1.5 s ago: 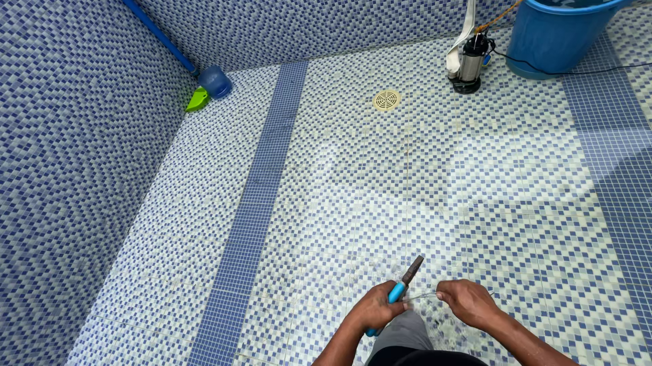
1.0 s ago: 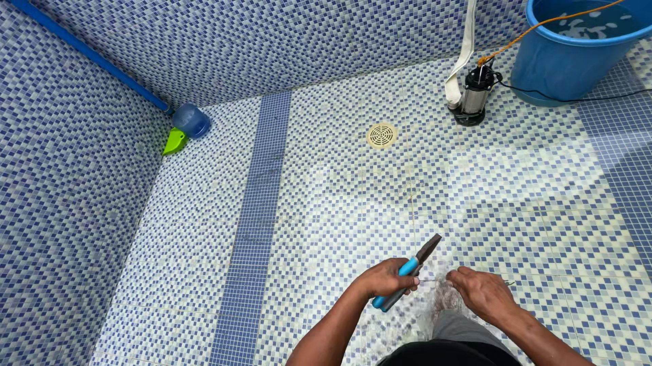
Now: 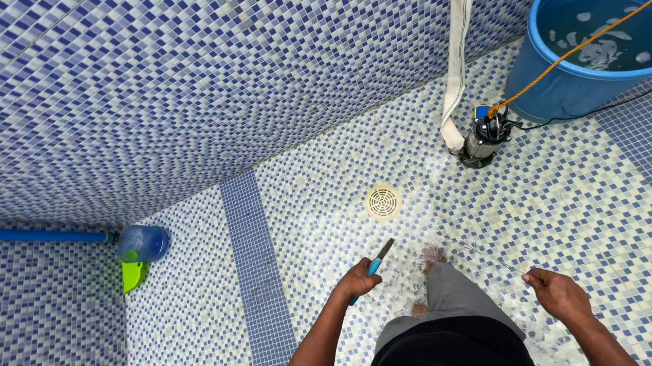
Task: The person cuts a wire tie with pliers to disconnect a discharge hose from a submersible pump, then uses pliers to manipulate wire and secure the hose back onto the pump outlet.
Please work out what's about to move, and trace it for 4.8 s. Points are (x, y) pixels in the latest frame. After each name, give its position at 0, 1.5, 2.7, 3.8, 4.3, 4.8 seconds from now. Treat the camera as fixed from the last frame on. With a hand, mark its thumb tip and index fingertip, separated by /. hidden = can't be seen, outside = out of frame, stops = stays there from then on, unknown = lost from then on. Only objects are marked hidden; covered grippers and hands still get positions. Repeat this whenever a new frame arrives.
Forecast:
blue-handled pliers: (374, 267) (423, 95) hidden (424, 110) stops
thin metal wire: (496, 260) (421, 156) (423, 164) (446, 157) (445, 152) (441, 151)
left hand: (380, 280)/(371, 271) (397, 129)/(404, 127) (417, 156)/(415, 157) (445, 137)/(448, 139) (451, 131)/(449, 131) (440, 126)/(437, 124)
right hand: (525, 278)/(530, 281) (427, 166)/(426, 171) (427, 167)/(428, 170) (439, 175)/(451, 174) (440, 176)/(446, 177) (432, 135)/(439, 140)

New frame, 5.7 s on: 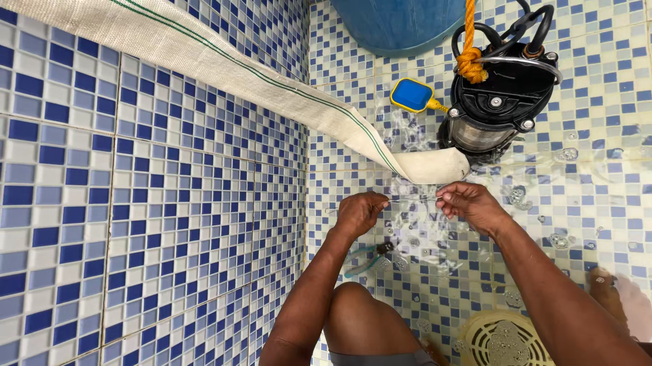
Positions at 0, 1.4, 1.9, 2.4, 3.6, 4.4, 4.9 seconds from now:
thin metal wire: (414, 199) (418, 209) (411, 212) (367, 194) (396, 208) (446, 178) (448, 165)
left hand: (385, 202)/(387, 203) (404, 216)/(401, 220) (393, 217)/(393, 219) (357, 205)/(357, 212) (367, 218)/(363, 223) (382, 182)/(386, 178) (397, 173)/(401, 168)
right hand: (445, 194)/(436, 194) (431, 193)/(428, 190) (424, 210)/(429, 210) (462, 179)/(463, 170) (425, 211)/(426, 205) (451, 174)/(448, 168) (461, 163)/(459, 165)

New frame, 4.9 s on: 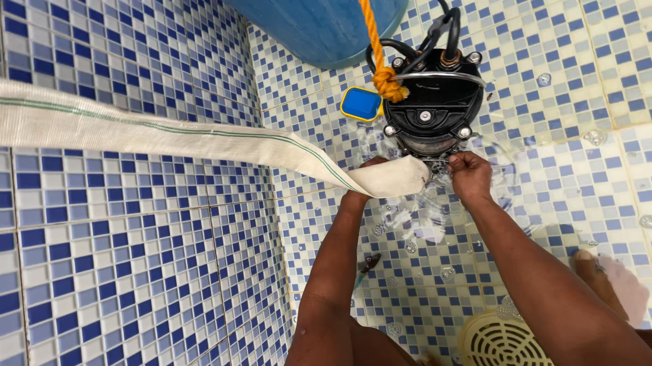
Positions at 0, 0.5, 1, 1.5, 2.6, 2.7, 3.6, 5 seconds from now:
thin metal wire: (438, 162) (435, 159) (429, 160) (435, 169) (441, 179) (442, 178) (439, 179) (439, 171)
left hand: (389, 175)/(392, 170) (394, 173)/(397, 168) (401, 169)/(404, 164) (399, 174)/(402, 169) (439, 180)/(443, 185) stops
right hand: (450, 158)/(449, 161) (449, 154)/(450, 156) (436, 165)/(441, 171) (443, 167)/(444, 170) (441, 173)/(445, 179) (439, 173)/(445, 179) (440, 178)/(442, 178) (439, 179)/(441, 189)

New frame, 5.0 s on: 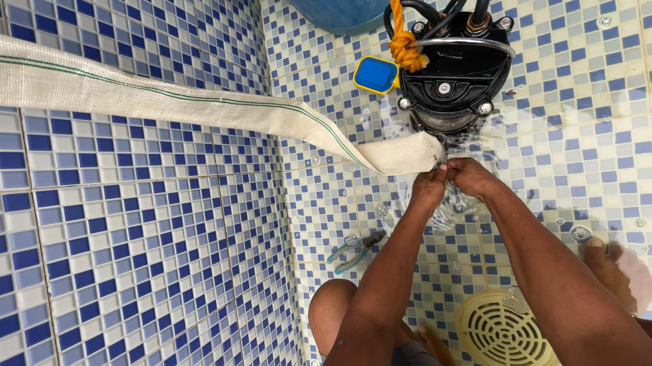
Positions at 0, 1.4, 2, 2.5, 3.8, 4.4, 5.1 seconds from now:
left hand: (445, 166)/(448, 182) (434, 172)/(433, 174) (446, 174)/(444, 176) (461, 179)/(463, 177) (440, 176)/(437, 183) (434, 176)/(434, 178) (371, 262)/(367, 252)
right hand: (445, 171)/(446, 180) (446, 161)/(452, 162) (442, 165)/(446, 162) (432, 177)/(435, 170) (449, 165)/(451, 169) (451, 164)/(455, 165) (472, 173)/(463, 171)

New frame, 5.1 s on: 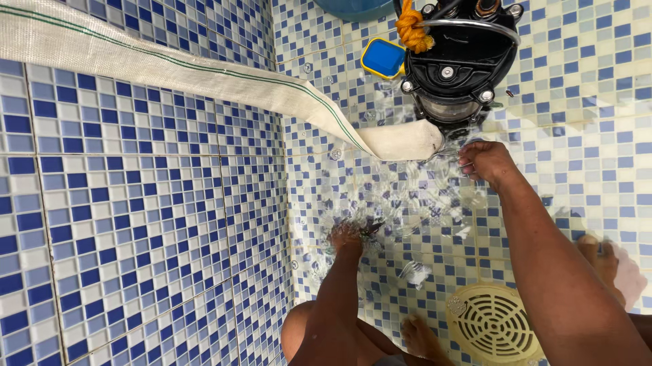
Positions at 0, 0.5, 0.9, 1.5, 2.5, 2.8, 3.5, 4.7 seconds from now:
blue-handled pliers: (356, 231) (408, 211) (439, 207) (455, 197) (516, 188) (516, 199) (497, 230) (497, 230)
thin metal wire: (448, 151) (453, 145) (456, 145) (461, 150) (551, 117) (553, 109) (549, 106) (541, 93)
left hand: (361, 241)/(358, 231) (411, 220)/(406, 209) (449, 225)/(453, 209) (465, 215)/(460, 203) (556, 203)/(539, 193) (565, 216)/(546, 206) (536, 140)/(528, 123) (546, 96)/(539, 89)
right hand: (470, 157)/(461, 155) (467, 150)/(462, 149) (468, 150)/(465, 148) (473, 155)/(468, 154) (567, 114)/(564, 99) (552, 101)/(564, 83) (556, 98)/(570, 82) (548, 97)/(561, 71)

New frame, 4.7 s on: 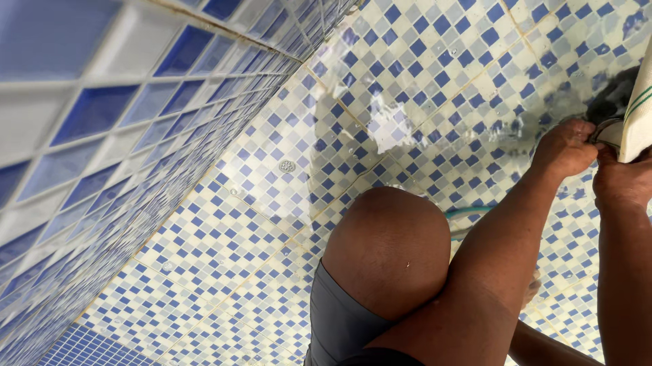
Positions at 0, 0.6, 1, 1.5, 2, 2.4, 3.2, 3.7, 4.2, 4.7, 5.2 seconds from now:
thin metal wire: (599, 140) (602, 140) (605, 136) (601, 154) (606, 157) (607, 154) (590, 161) (602, 159) (605, 160) (605, 167) (595, 163)
left hand: (605, 148)/(601, 136) (603, 142)/(596, 132) (602, 140)/(602, 134) (592, 155)/(594, 152) (601, 168)/(599, 166) (602, 196)/(602, 164) (591, 167)/(602, 166) (606, 147)/(603, 173) (612, 172)/(606, 170) (607, 149)/(595, 154) (595, 147)/(591, 144)
right hand: (598, 148)/(629, 136) (599, 148)/(633, 132) (607, 145)/(637, 125) (610, 165)/(621, 152) (591, 159)/(590, 166) (619, 161)/(605, 157) (596, 163)/(604, 159) (600, 168)/(603, 174) (591, 171)/(589, 172) (591, 176)/(584, 171) (598, 154)/outside

